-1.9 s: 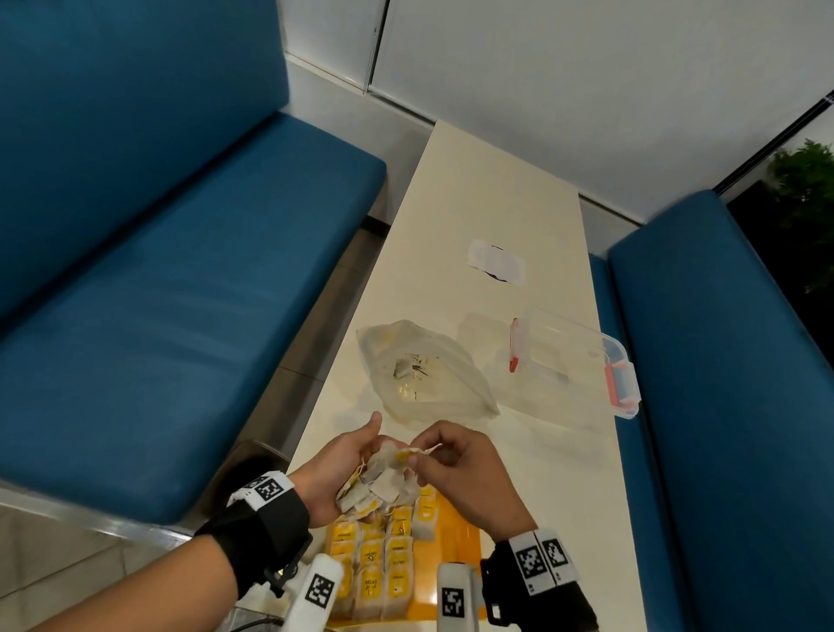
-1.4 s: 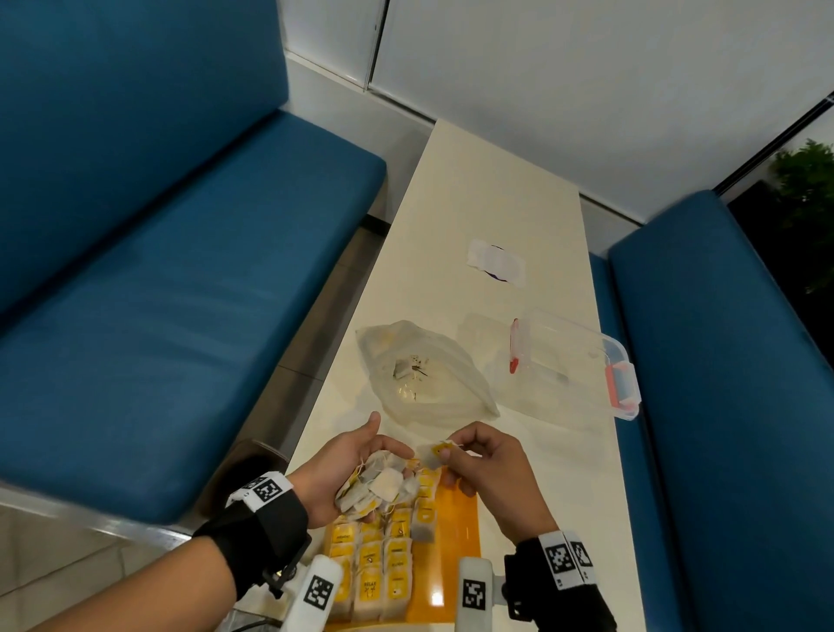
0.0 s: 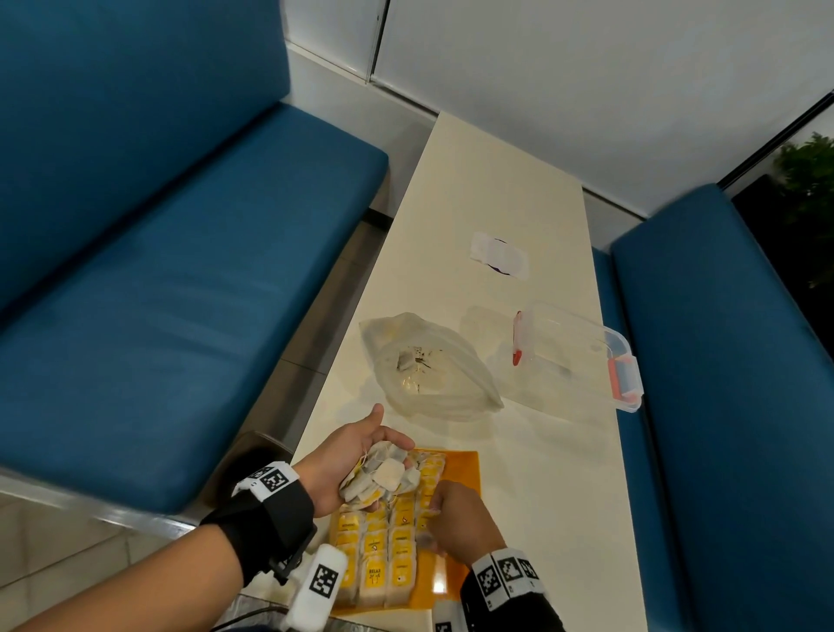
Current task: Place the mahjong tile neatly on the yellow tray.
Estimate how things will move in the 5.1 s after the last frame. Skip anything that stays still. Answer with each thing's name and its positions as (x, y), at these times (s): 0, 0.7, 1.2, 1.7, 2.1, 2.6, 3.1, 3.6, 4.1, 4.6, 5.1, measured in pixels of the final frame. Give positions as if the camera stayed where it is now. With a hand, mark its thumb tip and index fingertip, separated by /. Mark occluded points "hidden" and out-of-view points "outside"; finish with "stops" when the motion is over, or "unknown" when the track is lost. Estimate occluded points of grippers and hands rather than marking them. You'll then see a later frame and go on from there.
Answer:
tea bag with yellow tag: hidden hidden hidden (385, 438) (433, 441) (439, 519) (424, 523) hidden hidden hidden hidden
tea bag with yellow tag: hidden hidden hidden hidden hidden hidden hidden hidden hidden (398, 441) (409, 429)
left hand: (379, 406)/(411, 450) (375, 398)/(412, 449) (371, 388)/(410, 443) (372, 387)/(413, 429) (366, 388)/(405, 437) (365, 393)/(404, 440) (361, 394)/(402, 441) (365, 395)/(403, 443) (373, 392)/(410, 437) (395, 412)/(412, 447) (408, 445)/(408, 449)
right hand: (439, 527)/(430, 514) (443, 477)/(439, 463) (362, 466)/(359, 441) (388, 439)/(388, 430) (442, 439)/(450, 441) (459, 519)/(447, 511) (439, 519)/(430, 508) (433, 508)/(430, 495) (387, 480)/(386, 455) (406, 433)/(404, 436) (415, 426)/(416, 421)

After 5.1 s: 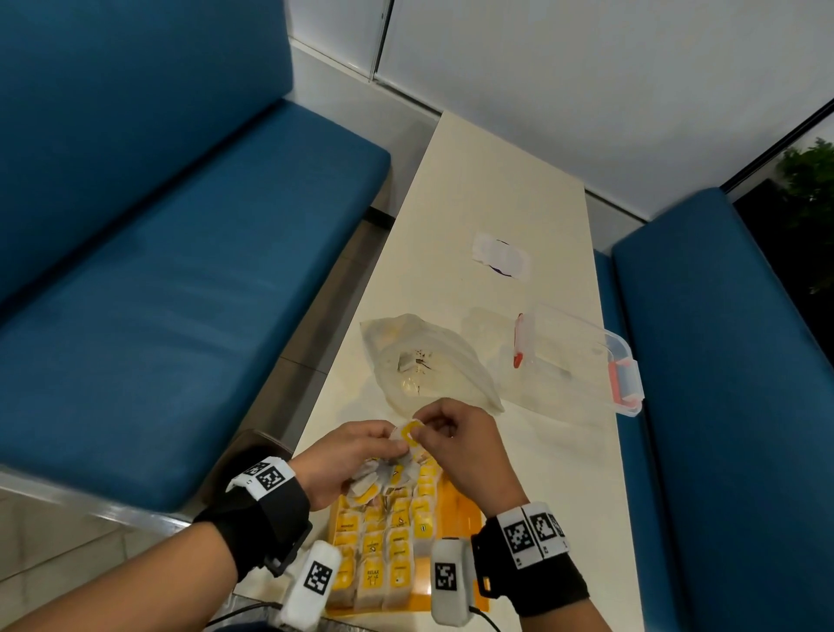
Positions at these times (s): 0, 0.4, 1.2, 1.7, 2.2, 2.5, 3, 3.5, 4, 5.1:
bunch of white and yellow tea bags: (375, 478) (375, 472) (374, 473) (373, 474) (374, 473) (371, 469) (374, 470) (372, 480) (374, 467) (365, 461)
tea bag with yellow tag: (409, 431) (419, 423) (431, 541) (422, 547) stops
tea bag with yellow tag: hidden hidden hidden hidden hidden hidden hidden (421, 466) (402, 464) (446, 476)
left hand: (408, 447)/(408, 451) (395, 412)/(413, 444) (385, 413)/(405, 447) (384, 413)/(404, 451) (381, 407)/(403, 451) (372, 402)/(399, 446) (380, 399)/(408, 442) (410, 457)/(409, 442) (398, 482)/(403, 442) (396, 472)/(390, 437)
right hand: (415, 428)/(416, 423) (425, 421)/(427, 424) (450, 533)/(434, 528) (440, 540)/(433, 530) (437, 492)/(433, 483) (416, 487)/(406, 466) (411, 482)/(400, 444) (412, 478)/(412, 454) (404, 464)/(407, 461) (450, 481)/(454, 481)

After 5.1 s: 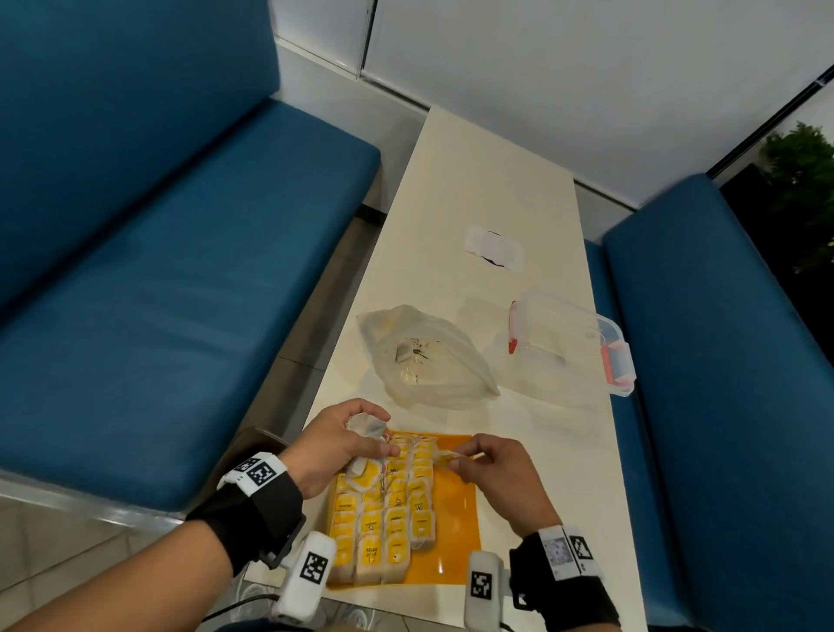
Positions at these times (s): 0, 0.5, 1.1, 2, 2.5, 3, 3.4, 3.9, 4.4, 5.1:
bunch of white and yellow tea bags: (367, 447) (368, 450) (369, 450) (380, 424) (377, 418) (382, 432) hidden hidden hidden hidden
tea bag with yellow tag: (447, 457) (426, 540) (418, 543) (420, 534) (420, 534) (420, 534) (420, 534) hidden hidden hidden
tea bag with yellow tag: hidden hidden hidden (394, 443) (411, 445) (422, 438) (423, 432) (436, 513) (420, 540) (417, 532)
left hand: (398, 455)/(391, 424) (391, 450)/(388, 421) (403, 444)/(390, 422) (394, 414)/(396, 400) (388, 408)/(390, 397) (409, 437)/(413, 416) (415, 441)/(409, 436) (368, 405)/(365, 404) (358, 431)/(353, 426) (361, 426)/(358, 424)
right hand: (451, 463)/(455, 462) (441, 534)/(428, 531) (438, 530)/(436, 509) (390, 454)/(398, 461) (423, 440)/(423, 442) (434, 432)/(436, 432) (426, 433)/(429, 432) (441, 510)/(441, 504) (433, 536)/(426, 528) (430, 524)/(424, 511)

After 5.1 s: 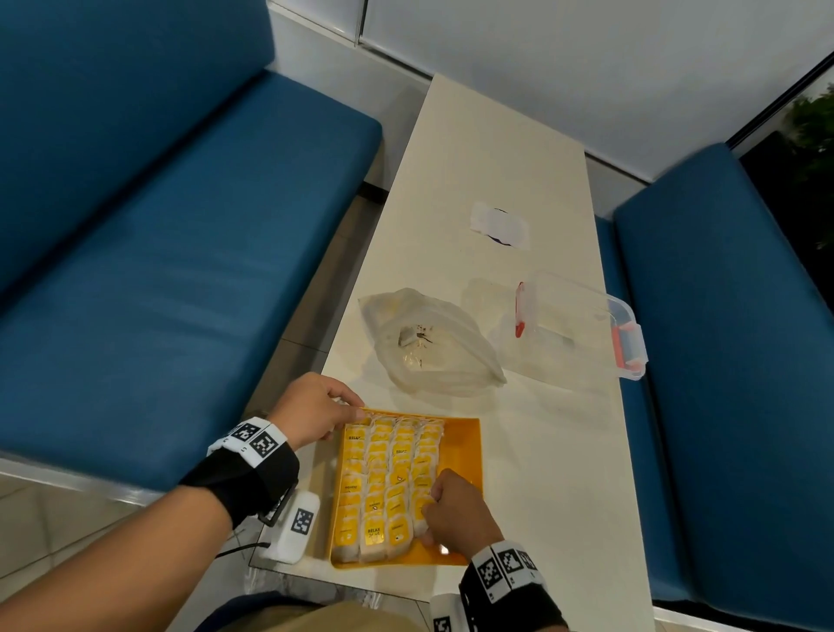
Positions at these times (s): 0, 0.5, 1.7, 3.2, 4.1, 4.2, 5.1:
bunch of white and yellow tea bags: hidden (369, 415) hidden hidden (334, 425) (348, 437) (361, 450)
tea bag with yellow tag: hidden hidden (412, 423) (425, 525) stops
left hand: (363, 413)/(361, 411) (377, 392)/(391, 388) (409, 428)/(405, 429) (356, 411)/(355, 396) (336, 363)/(361, 377) (349, 368)/(384, 384) (399, 435)/(399, 438)
right hand: (435, 510)/(429, 497) (420, 431)/(424, 425) (423, 435)/(426, 421) (441, 519)/(433, 512) (425, 465)/(426, 455) (409, 439)/(410, 435) (417, 445)/(405, 417)

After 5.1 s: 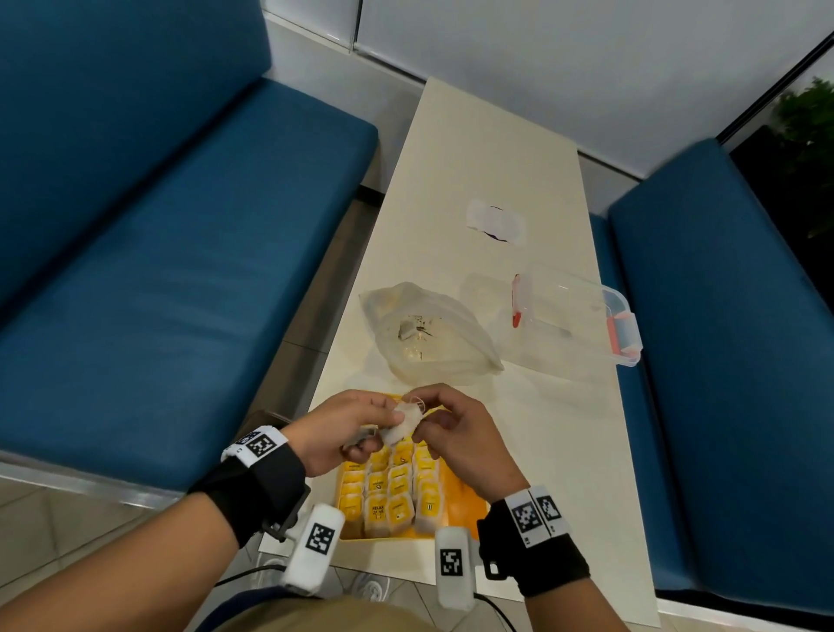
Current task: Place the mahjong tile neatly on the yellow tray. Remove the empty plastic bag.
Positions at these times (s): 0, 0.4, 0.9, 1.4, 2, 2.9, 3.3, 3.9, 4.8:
tea bag with yellow tag: (403, 420) (425, 411) (421, 491) (404, 513) stops
tea bag with yellow tag: hidden hidden hidden hidden (365, 441) (404, 415) (409, 409) (440, 467) hidden
left hand: (401, 419)/(401, 422) (417, 415)/(419, 415) (373, 417)/(374, 399) (365, 434)/(366, 406) (379, 367)/(400, 366) (406, 420)/(403, 409) (410, 421)/(405, 400) (382, 417)/(387, 399) (387, 366)/(373, 348)
right hand: (419, 428)/(407, 401) (424, 411)/(437, 408) (429, 486)/(422, 480) (409, 520)/(405, 500) (382, 424)/(378, 416) (405, 422)/(421, 421) (407, 421)/(414, 400) (449, 468)/(446, 461) (458, 404)/(496, 396)

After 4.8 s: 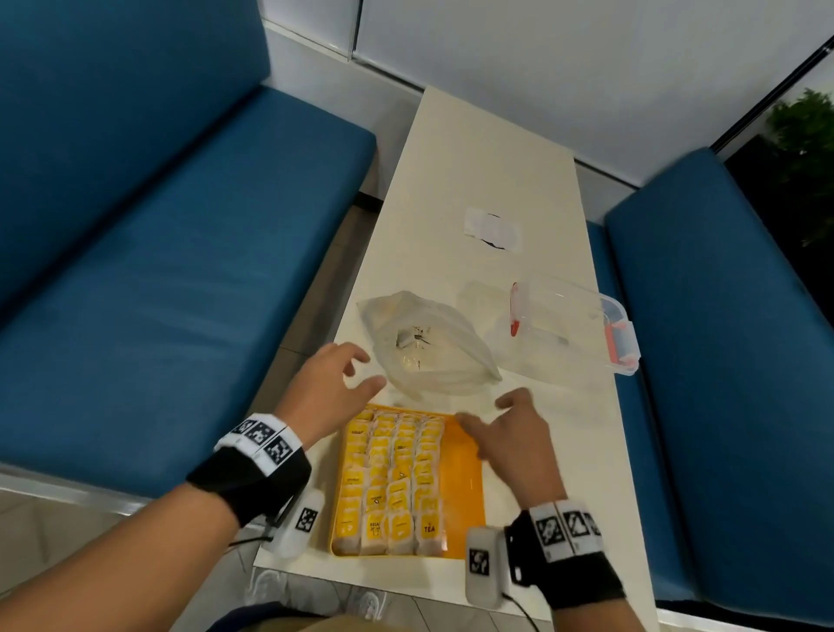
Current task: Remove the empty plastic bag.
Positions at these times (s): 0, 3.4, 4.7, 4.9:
translucent plastic bag: (427, 344) (377, 316) (407, 336) (407, 336)
left hand: (384, 377)/(371, 358) (405, 343)/(400, 348) (438, 433)/(434, 421) (441, 440)/(439, 429)
right hand: (456, 414)/(495, 406) (431, 340)/(426, 338) (462, 381)/(454, 349) (425, 407)/(428, 390)

